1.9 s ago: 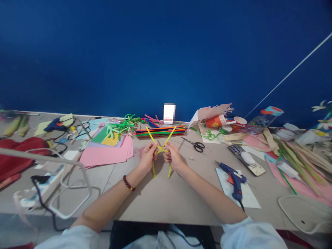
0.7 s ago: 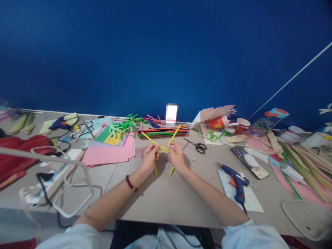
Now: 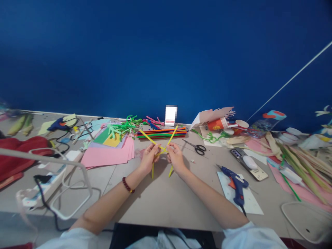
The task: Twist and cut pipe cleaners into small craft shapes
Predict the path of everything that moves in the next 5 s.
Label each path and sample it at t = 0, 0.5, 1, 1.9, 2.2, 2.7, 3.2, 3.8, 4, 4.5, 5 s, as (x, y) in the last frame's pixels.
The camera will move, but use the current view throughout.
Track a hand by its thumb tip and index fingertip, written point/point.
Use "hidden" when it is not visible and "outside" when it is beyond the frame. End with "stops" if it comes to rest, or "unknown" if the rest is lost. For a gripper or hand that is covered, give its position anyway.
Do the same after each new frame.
yellow pipe cleaners: (163, 151) (163, 149) (163, 146) (169, 140) stops
left hand: (159, 145)/(160, 146) (166, 149)/(165, 151) (165, 146)/(163, 148) (167, 143)/(165, 143) (166, 143)/(167, 141) stops
right hand: (167, 145)/(169, 147) (166, 146)/(167, 147) (167, 146)/(166, 146) (171, 140)/(171, 140) (169, 142)/(168, 142) (169, 142)/(169, 142) (169, 143)/(170, 143) (169, 143)/(171, 144) (169, 142)/(169, 143) (172, 140)/(171, 138) (171, 141)/(170, 141)

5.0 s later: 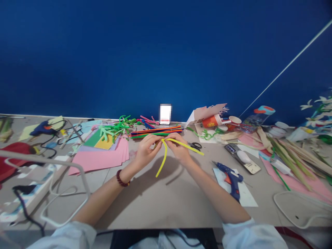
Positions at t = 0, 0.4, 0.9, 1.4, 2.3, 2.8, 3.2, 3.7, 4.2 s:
yellow pipe cleaners: (164, 140) (164, 142) (165, 145) (164, 145) (161, 138) (159, 139) (160, 141) (160, 145) (158, 144)
left hand: (161, 143)/(163, 141) (160, 144)/(162, 144) (160, 144)/(161, 145) (156, 142)/(159, 141) (155, 140)/(160, 134) (154, 140)/(157, 138) (153, 137)/(157, 135) (158, 139)/(163, 138) (158, 140)/(161, 138)
right hand: (166, 140)/(165, 141) (165, 141)/(164, 143) (163, 146)/(162, 145) (166, 142)/(167, 144) (164, 142)/(164, 141) (163, 144)/(161, 146) (166, 140)/(165, 146) stops

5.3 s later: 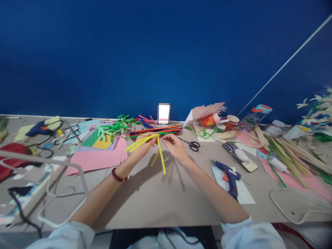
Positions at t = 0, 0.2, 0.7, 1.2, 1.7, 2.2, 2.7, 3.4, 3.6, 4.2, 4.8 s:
yellow pipe cleaners: (157, 138) (157, 138) (157, 138) (158, 139) (158, 140) (162, 138) (166, 134) (163, 138) stops
left hand: (157, 137)/(158, 137) (157, 138)/(158, 136) (158, 139)/(157, 140) (158, 139)/(159, 140) (157, 140)/(159, 140) (155, 139)/(159, 133) (147, 131)/(149, 130) (161, 140)/(161, 139) (159, 138)/(161, 140) (158, 136)/(157, 139) (162, 141)/(162, 134)
right hand: (163, 140)/(163, 140) (159, 144)/(161, 144) (161, 143)/(163, 145) (163, 143)/(164, 146) (160, 144)/(161, 147) (164, 137)/(166, 141) (167, 136)/(170, 137) (164, 141)/(160, 141) (164, 142)/(159, 140) (163, 140)/(163, 142) (164, 139)/(163, 139)

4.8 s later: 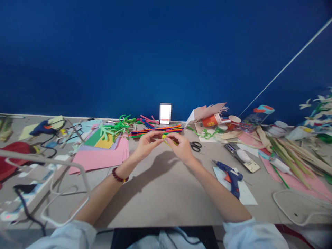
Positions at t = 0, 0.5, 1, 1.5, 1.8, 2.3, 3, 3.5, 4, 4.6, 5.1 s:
yellow pipe cleaners: (164, 137) (163, 138) (164, 140) (163, 148) (162, 152) (160, 150) (165, 140) (164, 141) (163, 143) (164, 140) (160, 149)
left hand: (164, 141)/(164, 134) (163, 139)/(161, 138) (163, 139)/(161, 138) (164, 139)/(164, 141) (164, 141)/(164, 144) (165, 138)/(165, 149) (164, 142)/(165, 147) (164, 144)/(165, 147) (164, 139)/(165, 146) (163, 141)/(166, 140) (161, 141)/(163, 141)

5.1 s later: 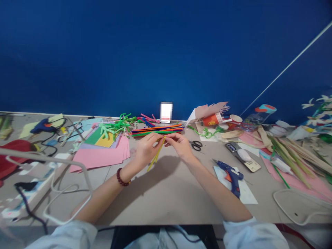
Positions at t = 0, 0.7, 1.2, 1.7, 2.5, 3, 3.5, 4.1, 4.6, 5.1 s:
yellow pipe cleaners: (160, 147) (162, 148) (164, 150) (163, 151) (164, 149) (164, 149) (162, 147) (168, 144) (166, 144) (166, 141)
left hand: (162, 140)/(164, 140) (165, 139)/(165, 140) (166, 138)/(169, 141) (171, 145)/(171, 147) (169, 142)/(164, 155) (169, 142)/(164, 154) (166, 138)/(169, 145) (170, 144)/(165, 141) (167, 142)/(165, 141) (164, 145)/(165, 141)
right hand: (166, 138)/(166, 138) (166, 138)/(167, 139) (167, 138)/(166, 137) (168, 137)/(169, 139) (171, 138)/(168, 138) (171, 137)/(170, 138) (169, 137)/(170, 137) (171, 133)/(173, 134) (172, 133)/(169, 132) (172, 133)/(171, 132)

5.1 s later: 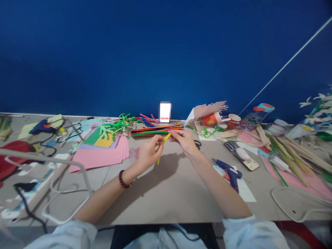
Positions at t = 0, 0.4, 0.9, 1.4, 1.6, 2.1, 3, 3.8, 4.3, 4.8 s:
yellow pipe cleaners: (165, 140) (162, 141) (165, 139) (166, 138) (167, 138) (170, 137) (168, 138) (163, 149) (165, 151) (167, 150)
left hand: (162, 145)/(164, 141) (164, 143)/(165, 140) (164, 143)/(165, 144) (160, 144)/(162, 145) (159, 145)/(161, 146) (158, 147)/(161, 148) (163, 144)/(162, 145) (172, 146)/(170, 147) (172, 147)/(174, 148) (170, 145)/(173, 148)
right hand: (171, 133)/(169, 132) (168, 135)/(167, 134) (168, 135)/(168, 135) (172, 132)/(172, 132) (173, 131)/(172, 132) (178, 128)/(177, 129) (178, 128)/(178, 130) (167, 138)/(168, 139) (168, 135)/(171, 138) (167, 137)/(170, 143)

